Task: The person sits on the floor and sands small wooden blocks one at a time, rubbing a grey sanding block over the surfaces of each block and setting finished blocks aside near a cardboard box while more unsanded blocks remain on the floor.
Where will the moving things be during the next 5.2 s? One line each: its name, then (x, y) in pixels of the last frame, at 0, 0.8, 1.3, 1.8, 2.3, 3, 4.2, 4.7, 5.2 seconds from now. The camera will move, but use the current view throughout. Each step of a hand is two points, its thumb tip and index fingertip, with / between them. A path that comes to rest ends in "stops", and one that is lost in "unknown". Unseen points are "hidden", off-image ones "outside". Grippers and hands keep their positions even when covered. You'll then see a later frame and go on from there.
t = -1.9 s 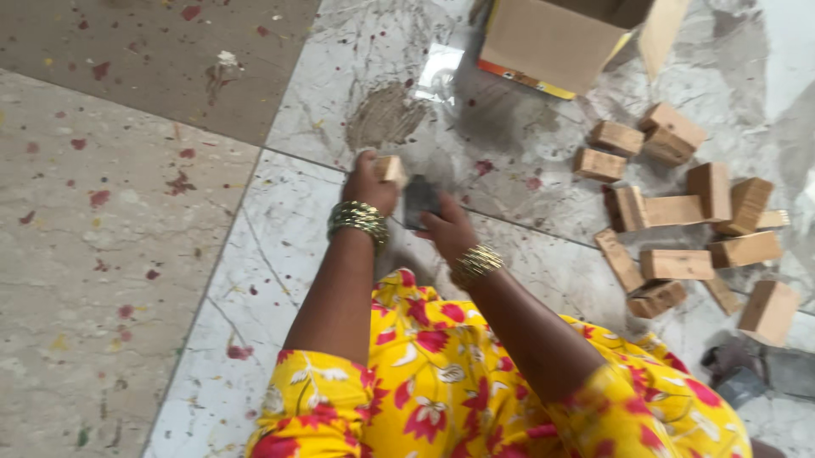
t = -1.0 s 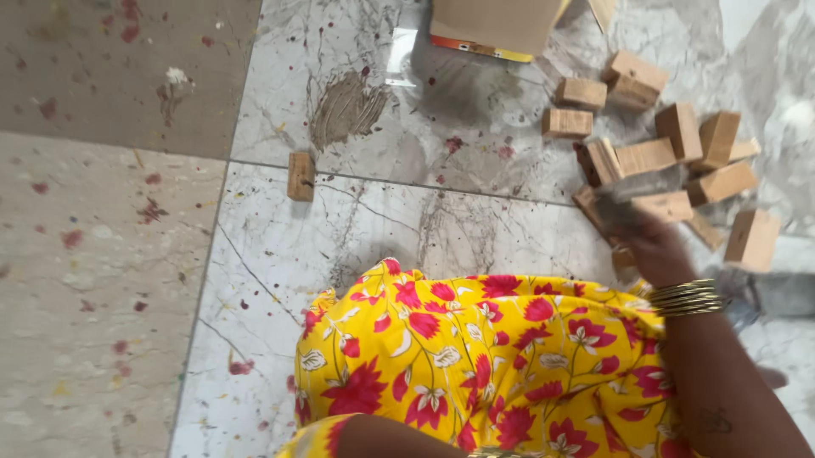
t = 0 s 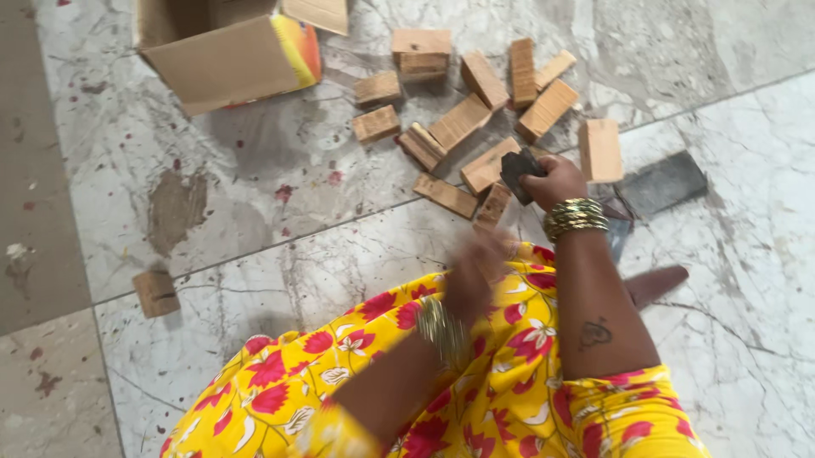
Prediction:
grey sanding pad: (520, 174) (410, 186) (363, 207) (348, 248) (358, 219) (359, 222) (354, 237) (347, 248) (363, 228)
wooden block with dark crack: (492, 207) (378, 223) (375, 239) (348, 223) (357, 242) (364, 246) (357, 246) (340, 228) (359, 232)
left hand: (510, 265)/(517, 249) (373, 214)/(376, 217) (355, 213)/(357, 201) (336, 229)/(340, 208) (337, 227)/(342, 207) (340, 229)/(347, 212) (347, 233)/(345, 216) (336, 225)/(333, 206) (344, 221)/(341, 203)
right hand: (519, 176)/(525, 165) (408, 196)/(400, 182) (393, 229)/(360, 193) (387, 250)/(353, 219) (384, 247)/(356, 208) (377, 246)/(353, 206) (393, 253)/(366, 213) (385, 258)/(349, 219) (379, 252)/(351, 207)

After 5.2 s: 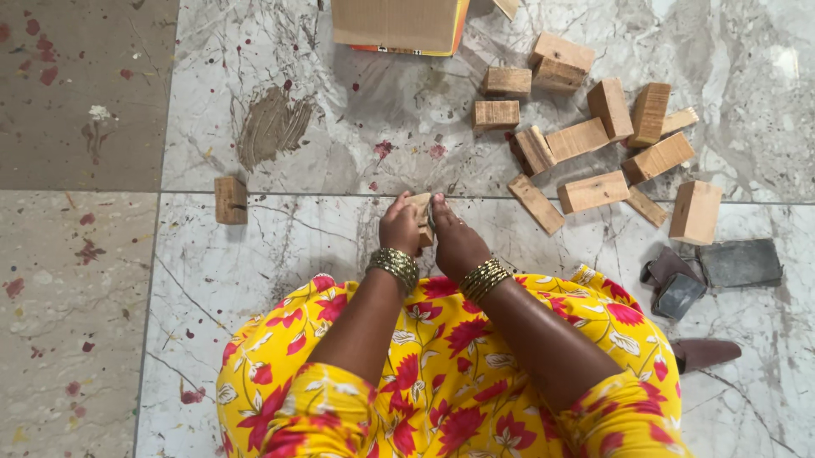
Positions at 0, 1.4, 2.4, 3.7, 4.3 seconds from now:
grey sanding pad: (432, 214) hidden (408, 205) hidden hidden
wooden block with dark crack: (422, 216) (425, 209) (410, 202) (416, 204) (428, 216)
right hand: (436, 240)/(429, 191) (450, 228)/(432, 190) (443, 238)/(425, 202) (451, 241)/(431, 202) (445, 232)/(433, 188)

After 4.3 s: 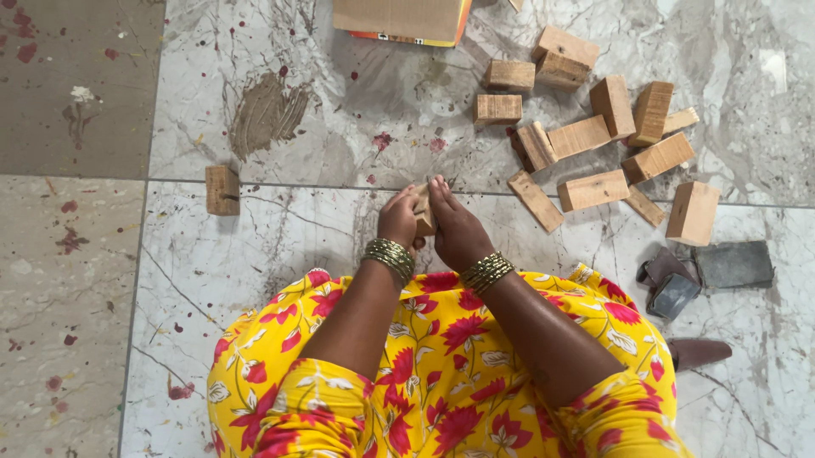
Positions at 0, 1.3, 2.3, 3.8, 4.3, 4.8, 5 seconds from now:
grey sanding pad: hidden hidden (410, 207) (462, 180) (446, 201) (419, 201) (409, 203)
wooden block with dark crack: (423, 211) (414, 206) (415, 196) (432, 193) (433, 198) (420, 196) (411, 193)
left hand: (408, 195)/(414, 182) (402, 197)/(407, 185) (404, 189)/(408, 173) (420, 172)/(434, 172) (422, 181)/(434, 174) (407, 184)/(425, 176) (397, 187)/(412, 186)
right hand: (440, 227)/(428, 183) (448, 230)/(430, 196) (438, 240)/(418, 198) (469, 187)/(462, 150) (455, 219)/(446, 173) (447, 226)/(414, 197) (440, 240)/(420, 206)

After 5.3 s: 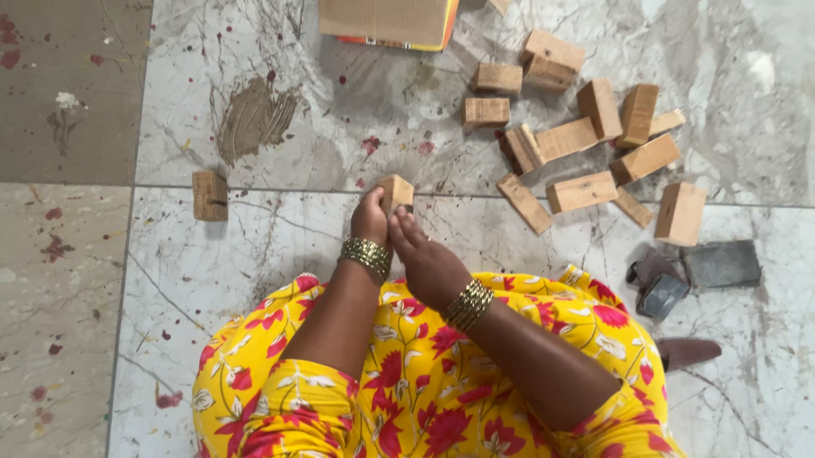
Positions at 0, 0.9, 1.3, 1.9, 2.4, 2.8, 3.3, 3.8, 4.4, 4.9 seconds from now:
grey sanding pad: (404, 211) hidden hidden hidden hidden hidden (449, 188) (423, 198) (392, 210) (418, 205)
wooden block with dark crack: (396, 195) (397, 192) (392, 196) (419, 211) (421, 207) (423, 210) (394, 185) (425, 197) (396, 192) (413, 201)
left hand: (380, 179)/(402, 185) (379, 178)/(390, 171) (371, 177)/(380, 175) (396, 196)/(409, 204) (402, 185)/(417, 184) (413, 191)/(419, 188) (397, 164)/(397, 158) (410, 188)/(413, 174) (383, 188)/(405, 189) (403, 186)/(419, 190)
right hand: (422, 250)/(397, 204) (433, 257)/(407, 212) (421, 258)/(399, 208) (422, 216)/(418, 185) (438, 218)/(426, 173) (441, 221)/(434, 175) (463, 213)/(445, 172) (449, 222)/(436, 177) (422, 234)/(406, 201) (433, 207)/(424, 195)

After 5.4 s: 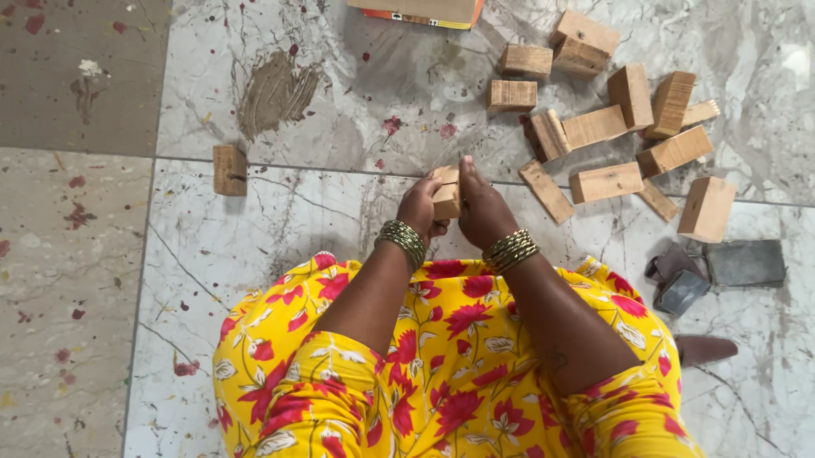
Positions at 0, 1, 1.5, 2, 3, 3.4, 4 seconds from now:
grey sanding pad: (461, 186) (429, 186) (414, 186) (401, 191) (450, 174) (448, 182) (426, 188)
wooden block with dark crack: (446, 192) (421, 173) (416, 169) (406, 165) (437, 185) (436, 183) (425, 170)
left hand: (435, 179)/(449, 179) (410, 168)/(418, 160) (401, 167)/(419, 168) (386, 151)/(401, 143) (426, 171)/(436, 159) (416, 158)/(427, 156) (410, 159)/(411, 146)
right hand: (462, 193)/(459, 148) (451, 215)/(437, 175) (446, 226)/(426, 183) (446, 224)/(413, 187) (464, 200)/(450, 158) (462, 200)/(448, 157) (455, 224)/(435, 177)

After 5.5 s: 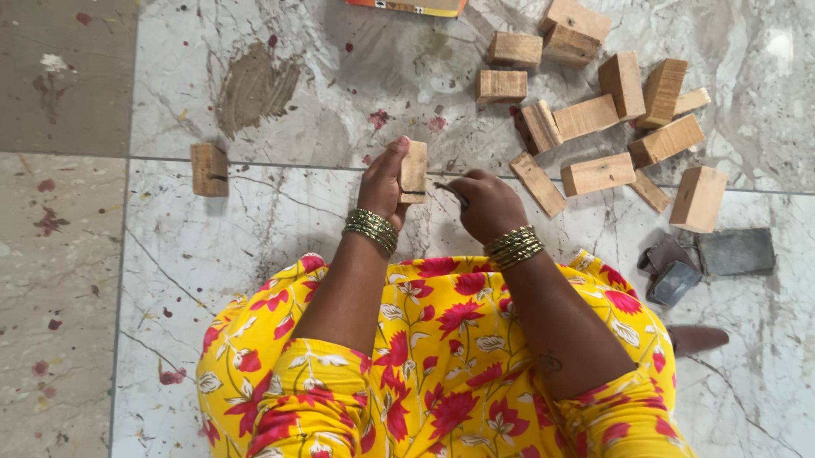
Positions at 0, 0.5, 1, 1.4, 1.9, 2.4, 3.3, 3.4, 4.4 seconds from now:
grey sanding pad: (452, 192) (387, 210) (396, 203) (404, 197) (412, 190) (473, 156) (444, 169) (419, 178) (407, 176)
wooden block with dark crack: (413, 172) (387, 167) (419, 193) (422, 198) (414, 179) (431, 185) (436, 184) (415, 160) (410, 154)
left hand: (399, 139)/(412, 140) (360, 141)/(378, 135) (406, 162)/(421, 159) (412, 161)/(426, 158) (398, 165)/(416, 166) (414, 155)/(435, 166) (417, 163)/(431, 156) (394, 150)/(410, 145) (390, 137)/(399, 127)
right hand: (458, 192)/(445, 182) (430, 228)/(396, 209) (446, 210)/(430, 164) (446, 200)/(430, 154) (444, 216)/(420, 173) (479, 173)/(471, 130) (458, 195)/(446, 146) (442, 216)/(420, 179) (442, 214)/(414, 176)

